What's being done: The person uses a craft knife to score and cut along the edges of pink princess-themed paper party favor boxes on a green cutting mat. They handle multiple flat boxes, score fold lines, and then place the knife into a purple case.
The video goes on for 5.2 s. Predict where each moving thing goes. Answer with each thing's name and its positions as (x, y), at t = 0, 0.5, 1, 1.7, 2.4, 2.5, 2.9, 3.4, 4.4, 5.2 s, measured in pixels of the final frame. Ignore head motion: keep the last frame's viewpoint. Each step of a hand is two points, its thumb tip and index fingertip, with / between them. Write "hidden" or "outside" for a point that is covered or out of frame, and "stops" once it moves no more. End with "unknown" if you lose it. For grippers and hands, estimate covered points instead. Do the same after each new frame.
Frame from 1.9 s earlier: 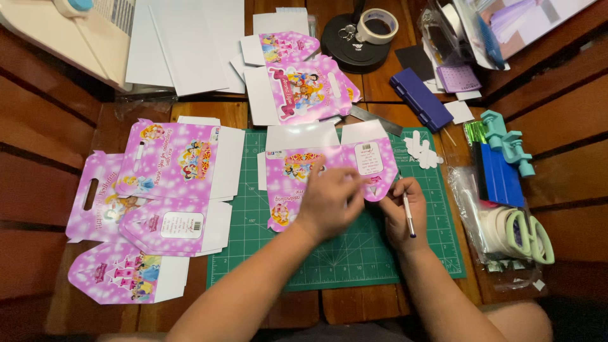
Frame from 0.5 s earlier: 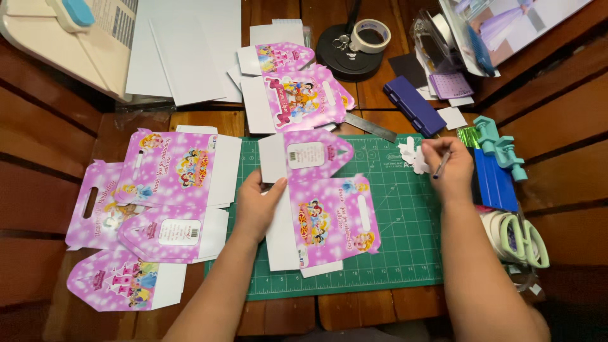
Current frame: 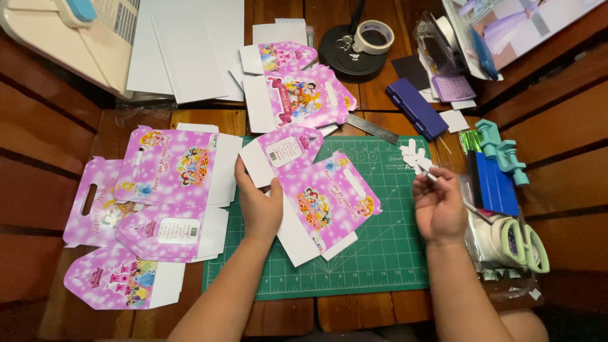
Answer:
silver craft knife: (454, 197) (436, 195) (429, 208) (406, 189) (387, 193) (386, 194) (385, 196) (384, 197) (384, 201) (383, 203)
left hand: (276, 182)/(238, 157) (286, 196)/(245, 163) (334, 218)/(335, 205) (344, 219)/(340, 195) (342, 217)/(341, 195) stops
right hand: (441, 178)/(434, 171) (419, 183)/(414, 176) (392, 190)/(406, 194) (371, 183)/(375, 180) (356, 189)/(359, 185) (357, 188)/(359, 186) (357, 188)/(359, 186) (357, 188)/(359, 187) (357, 188)/(359, 189) (358, 191)/(362, 192)

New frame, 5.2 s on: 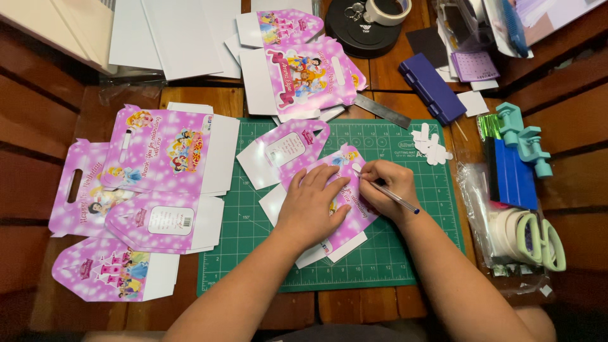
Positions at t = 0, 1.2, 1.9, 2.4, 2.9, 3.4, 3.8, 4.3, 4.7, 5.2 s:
silver craft knife: (389, 194) (391, 197) (395, 200) (396, 202) (398, 203) (400, 207) (402, 209) (404, 212) stops
right hand: (363, 180)/(367, 182) (363, 181)/(369, 185) (366, 184)/(373, 188) (367, 186)/(374, 189) (370, 189)/(375, 193) (371, 190)/(377, 196) (373, 192)/(379, 197) (373, 194)/(382, 200) stops

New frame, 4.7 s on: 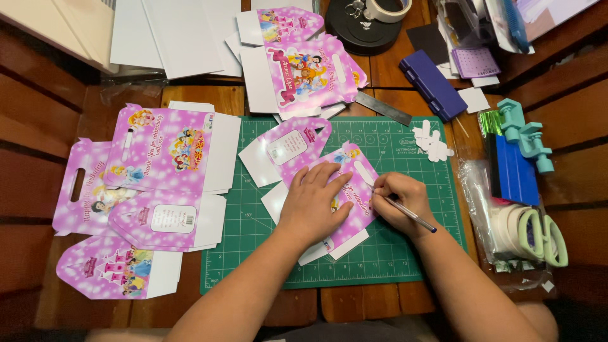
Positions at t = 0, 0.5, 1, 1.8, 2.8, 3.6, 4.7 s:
silver craft knife: (406, 211) (407, 212) (409, 215) (412, 219) (413, 221) (401, 182) (400, 183)
right hand: (375, 192)/(383, 199) (376, 194)/(384, 201) (378, 198)/(385, 203) (380, 199)/(387, 205) (382, 202)/(391, 209) (372, 173)/(374, 169) (371, 172)/(373, 171)

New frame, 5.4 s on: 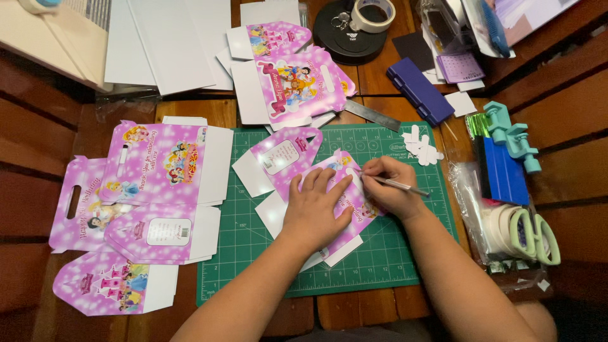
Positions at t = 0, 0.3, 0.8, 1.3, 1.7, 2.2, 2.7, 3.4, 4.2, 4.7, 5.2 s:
silver craft knife: (395, 184) (411, 178) (398, 191) (392, 185) (392, 185) (395, 192) (402, 177) (396, 178) (393, 189) stops
left hand: (351, 210)/(349, 178) (341, 187)/(340, 169) (352, 195)/(349, 190) (345, 189)/(343, 189) (346, 187)/(344, 189) (349, 189)/(347, 190) (341, 197)/(339, 190) (342, 198)/(342, 184) (342, 198)/(348, 177) stops
right hand: (364, 178)/(366, 175) (370, 181)/(386, 179) (363, 201)/(369, 189) (373, 186)/(379, 184) (372, 186)/(382, 186) (362, 200)/(369, 191) (371, 175)/(380, 171) (365, 174)/(369, 169) (364, 179)/(367, 178) stops

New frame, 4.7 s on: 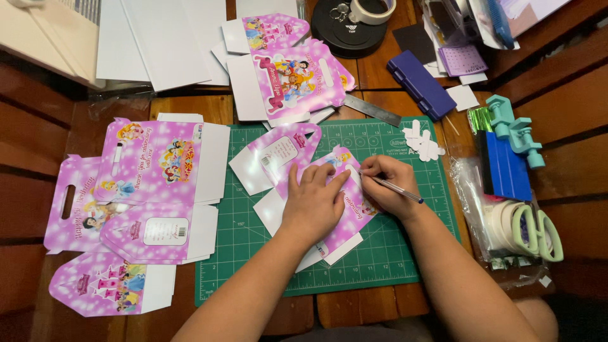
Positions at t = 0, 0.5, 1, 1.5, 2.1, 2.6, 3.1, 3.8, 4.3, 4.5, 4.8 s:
silver craft knife: (392, 187) (390, 189) (391, 190) (392, 190) (393, 193) (394, 194) (395, 195) (396, 196) stops
right hand: (363, 175)/(366, 175) (363, 176)/(366, 177) (364, 177)/(367, 178) (365, 177)/(368, 179) (366, 179)/(370, 182) (366, 180)/(369, 182) (366, 181)/(369, 184) (367, 183)/(371, 186) (369, 184)/(374, 187) stops

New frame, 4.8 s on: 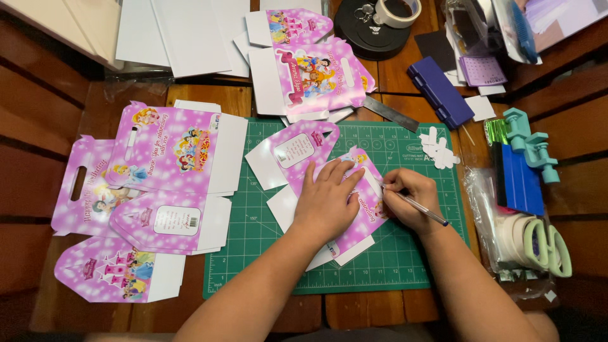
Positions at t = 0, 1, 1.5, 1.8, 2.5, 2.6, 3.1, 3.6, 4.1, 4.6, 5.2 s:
silver craft knife: (415, 204) (418, 208) (418, 210) (418, 209) (420, 213) (419, 213) (422, 214) (424, 216) (425, 218) stops
right hand: (386, 190)/(390, 192) (387, 192)/(392, 195) (388, 194)/(393, 197) (389, 193)/(392, 198) (390, 196)/(395, 199) (391, 196)/(395, 199) (391, 198)/(396, 201) (392, 200)/(398, 204) (393, 201)/(399, 206) (394, 202)/(400, 207) (395, 204)/(403, 210)

